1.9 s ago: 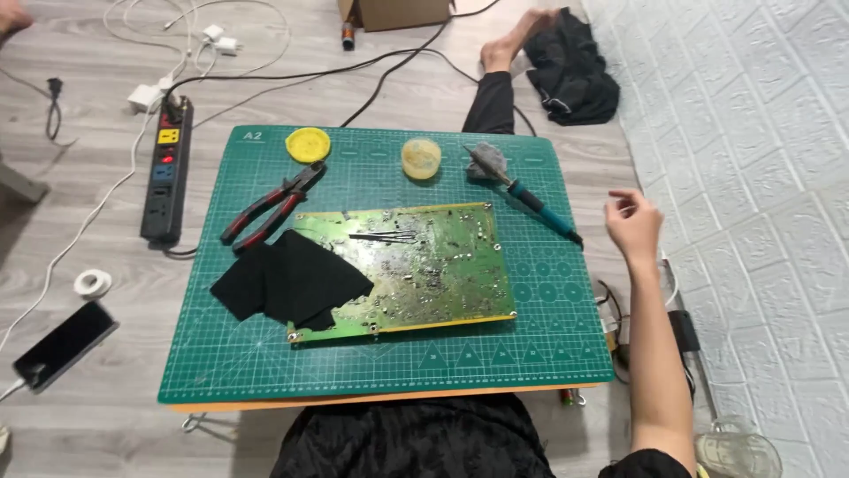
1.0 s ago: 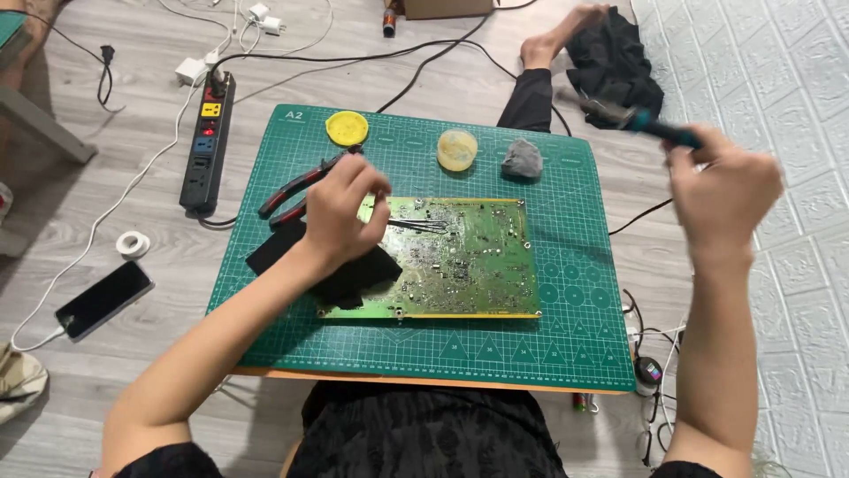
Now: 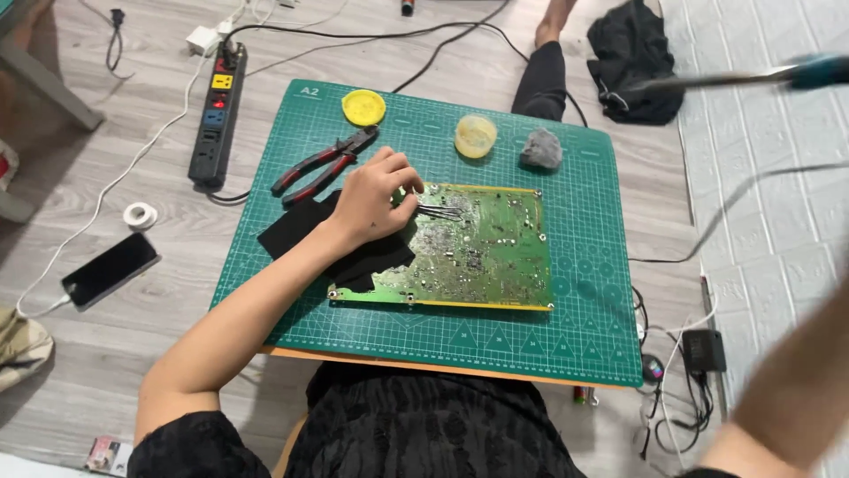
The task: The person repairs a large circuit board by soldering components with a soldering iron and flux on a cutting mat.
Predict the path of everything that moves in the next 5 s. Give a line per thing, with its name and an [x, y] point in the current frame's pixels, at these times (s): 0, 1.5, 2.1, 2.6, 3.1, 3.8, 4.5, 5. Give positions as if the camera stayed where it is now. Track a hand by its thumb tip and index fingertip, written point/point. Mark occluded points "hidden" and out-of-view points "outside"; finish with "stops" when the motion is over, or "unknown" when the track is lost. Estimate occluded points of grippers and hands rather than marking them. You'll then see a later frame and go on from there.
teal soldering iron: [796, 74] [566, 198] [563, 201] stops
black metal tweezers: [431, 210] [434, 180] [437, 192] [436, 196] stops
left hand: [413, 196]/[412, 194] [425, 187]/[424, 179] [434, 199]/[434, 187] [437, 204]/[434, 192] [439, 205]/[437, 194] stops
right hand: [818, 134]/[831, 110] [604, 165]/[571, 187] [565, 181]/[566, 194] stops

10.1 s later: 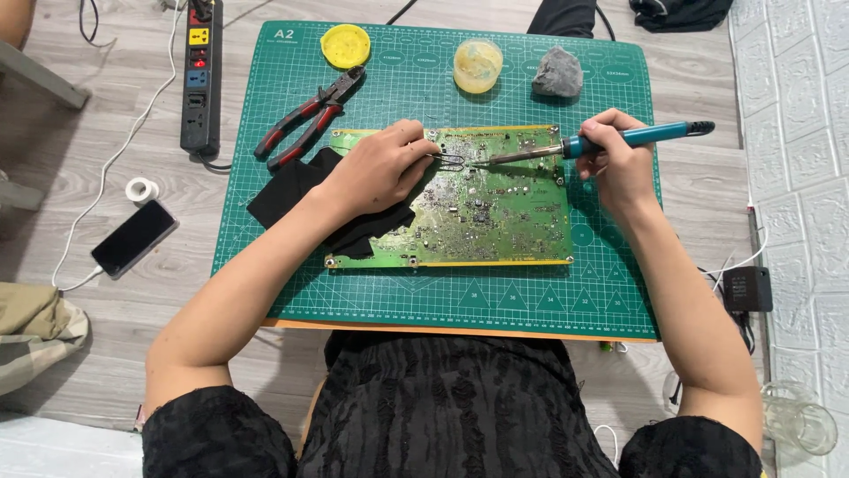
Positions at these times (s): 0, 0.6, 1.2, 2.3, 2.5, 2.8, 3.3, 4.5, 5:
right hand: [589, 123]/[589, 133] [596, 122]/[590, 132] [595, 124]/[589, 135] [604, 117]/[597, 130] [603, 117]/[596, 130] [600, 116]/[596, 129] [594, 119]/[601, 124] [577, 124]/[584, 99] [574, 125]/[580, 102]

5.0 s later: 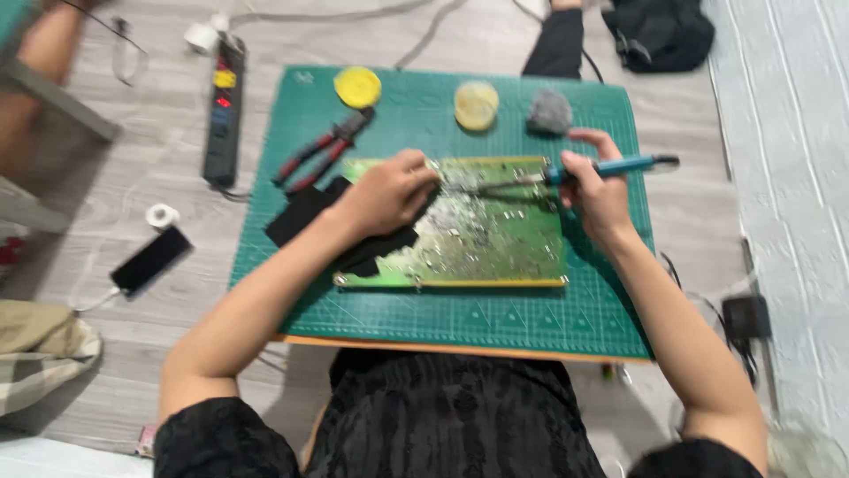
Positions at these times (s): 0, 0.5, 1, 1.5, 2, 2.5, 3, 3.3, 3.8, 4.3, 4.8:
teal soldering iron: [569, 174] [567, 179] [568, 176] [610, 155] [613, 145] [612, 141] [600, 138] [594, 138] [592, 141] [599, 135] [614, 139]
right hand: [561, 158]/[565, 138] [566, 159]/[570, 142] [566, 161]/[569, 143] [621, 132]/[616, 149] [636, 125]/[626, 143] [631, 138]/[612, 142] [622, 140]/[598, 140] [619, 140]/[599, 144] [601, 147]/[586, 154] [615, 140]/[594, 148] [640, 134]/[617, 136]

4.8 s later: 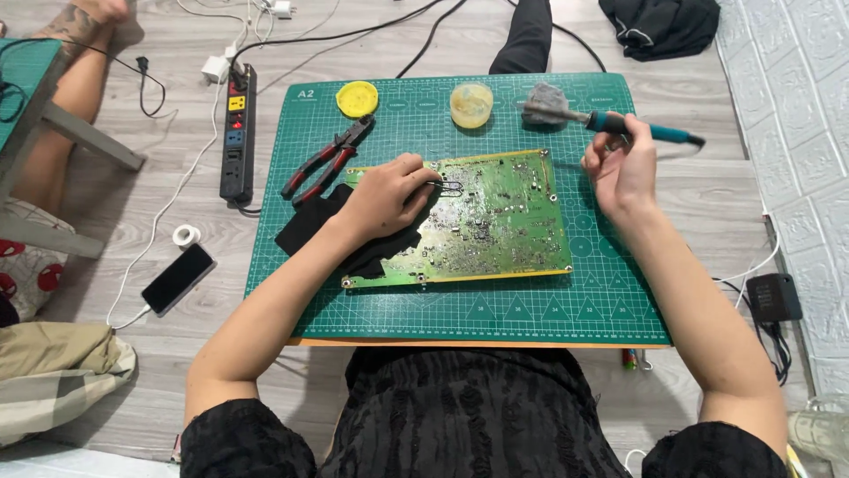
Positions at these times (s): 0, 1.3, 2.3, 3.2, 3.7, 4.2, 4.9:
teal soldering iron: [609, 123] [559, 148] [616, 129] [612, 128] [603, 126] [594, 137] [584, 141]
right hand: [634, 116]/[611, 120] [572, 134]/[556, 142] [636, 119]/[616, 121] [627, 129]/[611, 133] [614, 127]/[600, 130] [620, 135]/[591, 140] [599, 143]/[571, 155]

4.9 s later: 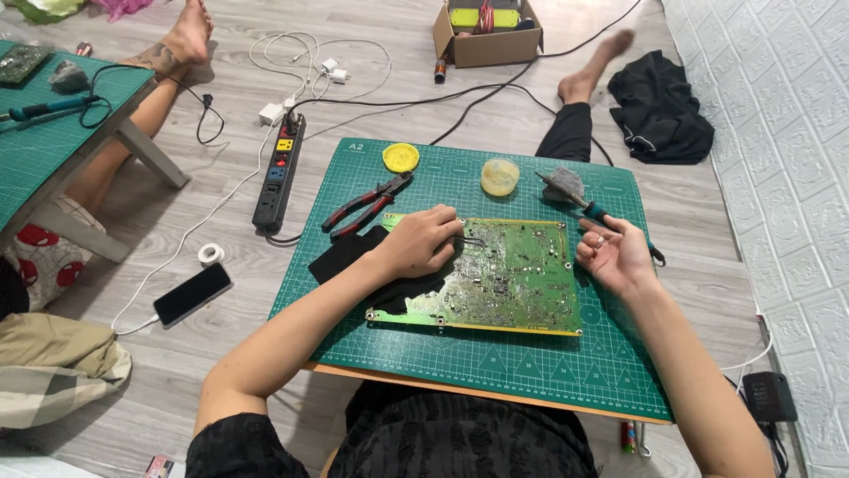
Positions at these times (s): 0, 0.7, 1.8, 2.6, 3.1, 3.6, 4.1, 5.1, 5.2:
teal soldering iron: [597, 214] [590, 216] [590, 216] [590, 216] [591, 204] [592, 187] stops
left hand: [452, 247]/[454, 233] [446, 250]/[457, 228] [312, 367]/[315, 359] [379, 454]/[390, 434] unknown
right hand: [610, 217]/[585, 225] [645, 245]/[646, 267] unknown

